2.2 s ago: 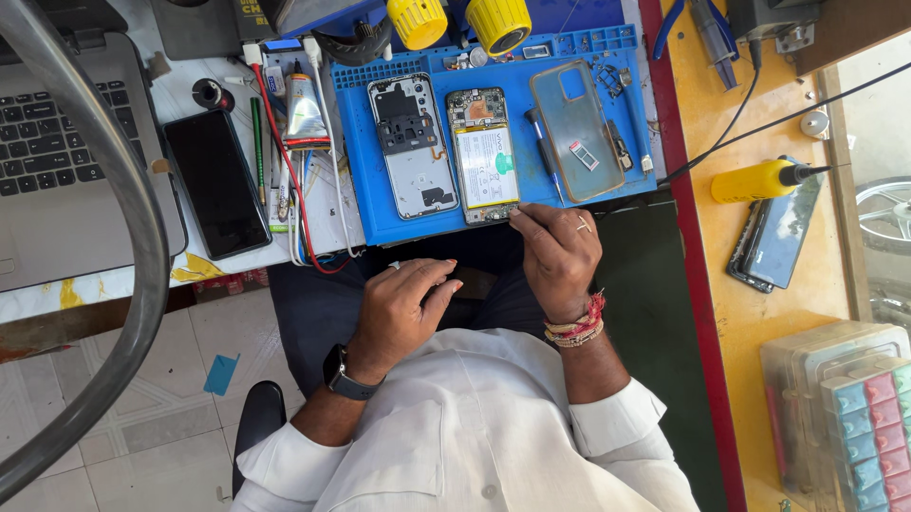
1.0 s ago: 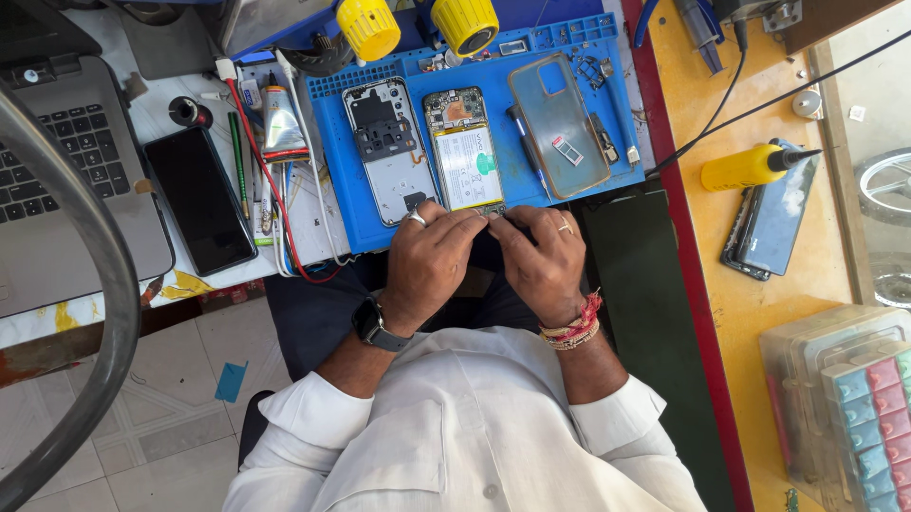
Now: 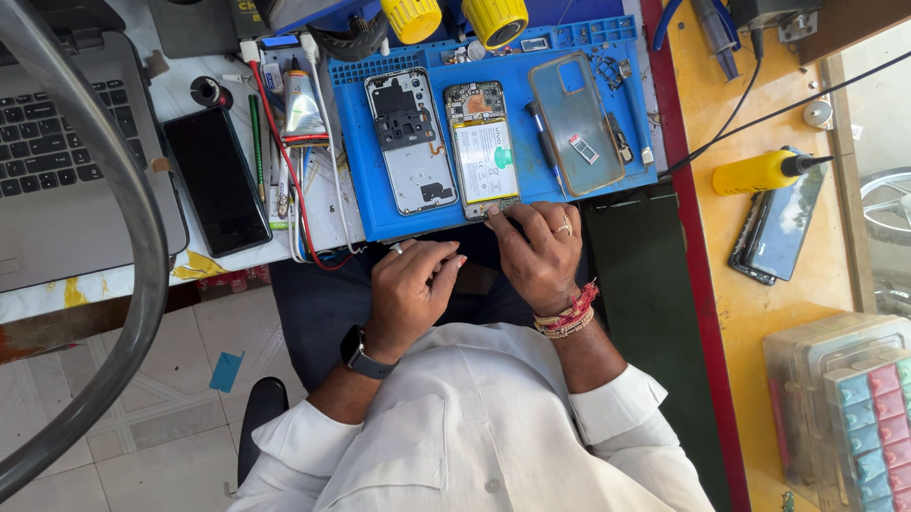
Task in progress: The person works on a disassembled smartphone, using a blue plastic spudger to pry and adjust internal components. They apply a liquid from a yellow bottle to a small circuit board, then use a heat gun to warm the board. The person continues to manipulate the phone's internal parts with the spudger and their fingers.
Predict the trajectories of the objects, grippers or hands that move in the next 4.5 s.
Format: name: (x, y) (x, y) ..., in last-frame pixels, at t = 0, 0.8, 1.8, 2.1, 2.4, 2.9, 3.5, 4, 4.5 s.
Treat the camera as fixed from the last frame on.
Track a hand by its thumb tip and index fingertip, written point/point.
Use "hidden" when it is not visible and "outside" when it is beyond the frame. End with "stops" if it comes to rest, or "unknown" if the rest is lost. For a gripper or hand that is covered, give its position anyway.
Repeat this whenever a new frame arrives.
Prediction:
opened smartphone body with white battery: (481, 149) (504, 190) (487, 415) (463, 424) (459, 444) (454, 445) (449, 451) (452, 466) (445, 437)
left hand: (459, 259)/(452, 248) (503, 236)/(510, 219) outside/(481, 403) (460, 403)/(476, 393) (455, 415)/(467, 408) (449, 417)/(468, 394) (448, 415)/(457, 409) (448, 441)/(454, 435) (436, 393)/(454, 388)
right hand: (496, 223)/(490, 208) (532, 265)/(528, 270) (539, 375)/(530, 353) (498, 400)/(488, 388) (483, 422)/(488, 418) (477, 414)/(478, 418) (468, 426)/(473, 429) (475, 442)/(470, 427) (472, 408)/(469, 400)

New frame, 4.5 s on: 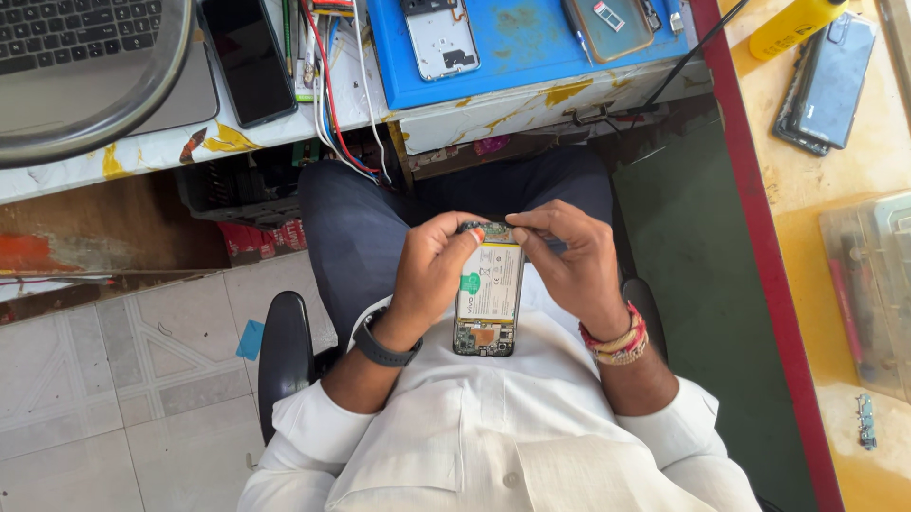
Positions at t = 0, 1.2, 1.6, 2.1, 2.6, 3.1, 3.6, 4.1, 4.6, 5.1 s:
opened smartphone body with white battery: (488, 289) (483, 279) (482, 283) (482, 289) (482, 289) (491, 285) (503, 286) (512, 275) (529, 266) (690, 398)
left hand: (477, 231)/(496, 231) (481, 229)/(497, 227) (486, 231)/(494, 229) (479, 229)/(489, 230) (485, 234)/(494, 233) (479, 238)/(497, 236) (497, 248)/(509, 231) (500, 239)/(506, 209) (512, 252)/(510, 236) (545, 391)/(571, 355)
right hand: (517, 232)/(513, 220) (501, 228)/(502, 222) (510, 230)/(500, 219) (507, 230)/(497, 221) (502, 236)/(495, 225) (522, 235)/(515, 225) (517, 236)/(511, 226) (525, 224)/(519, 219) (537, 225)/(540, 217) (660, 394)/(653, 350)

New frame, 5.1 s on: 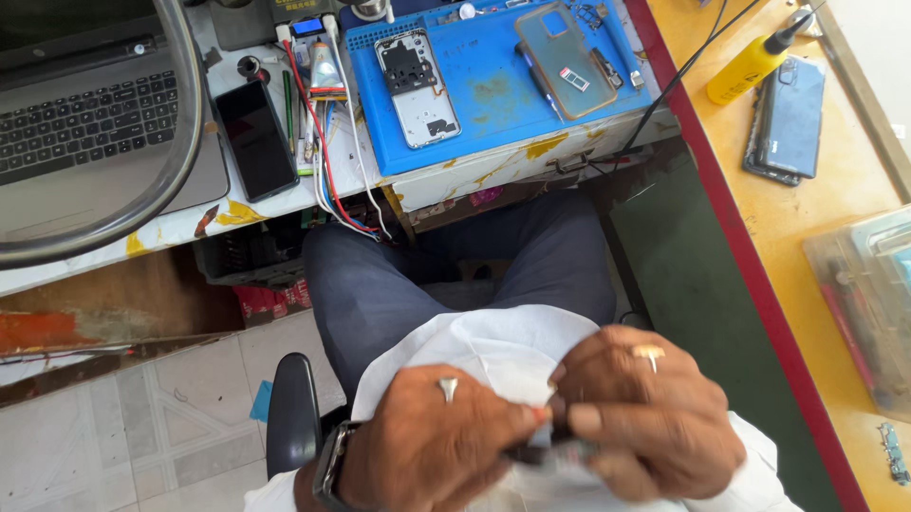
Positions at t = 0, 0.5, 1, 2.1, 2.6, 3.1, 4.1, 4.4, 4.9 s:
opened smartphone body with white battery: (549, 444) (494, 297) (397, 195) outside (434, 4) stops
left hand: (510, 445)/(525, 409) (487, 320)/(492, 259) (399, 208)/(394, 156) (439, 85)/(438, 72) (390, 114)/(381, 97) outside outside outside (107, 105)/(149, 55)
right hand: (593, 443)/(586, 403) (564, 274)/(556, 262) (486, 204)/(473, 200) (485, 69)/(534, 7) (476, 101)/(518, 49) (513, 169)/(525, 153) (510, 177)/(514, 172) (502, 170)/(507, 168) (563, 70)/(462, 52)

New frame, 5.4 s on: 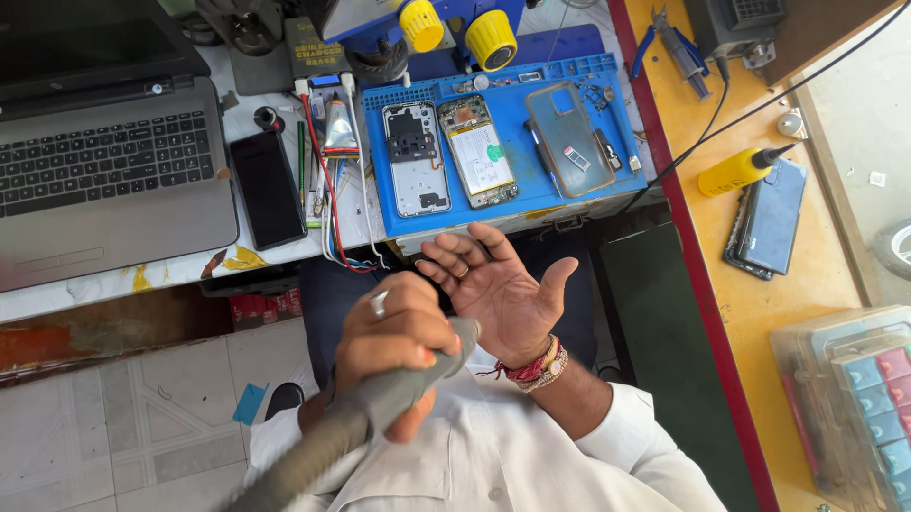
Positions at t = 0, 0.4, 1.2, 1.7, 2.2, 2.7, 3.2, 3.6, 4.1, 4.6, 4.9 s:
grey heat gun with hose: (406, 381) (417, 382) (440, 331) (396, 322) (350, 327) (368, 301) (432, 248) (443, 237) (446, 231) (428, 245) (388, 273)
left hand: (418, 439)/(417, 348) (434, 436)/(433, 350) (464, 366)/(446, 306) (387, 383)/(393, 298) (340, 381)/(347, 303) (355, 352)/(367, 280) (420, 235)/(435, 222) (415, 224)/(444, 213) (411, 211)/(449, 206) (374, 236)/(419, 215) (327, 295)/(375, 246)
right hand: (582, 261)/(473, 224) (580, 259)/(470, 227) (588, 250)/(484, 220) (513, 219)/(516, 197) (509, 205)/(497, 198) (513, 209)/(502, 192) (501, 211)/(495, 194) (534, 182)/(534, 171) (524, 191)/(520, 185) (616, 142)/(619, 134) (586, 168)/(595, 162)

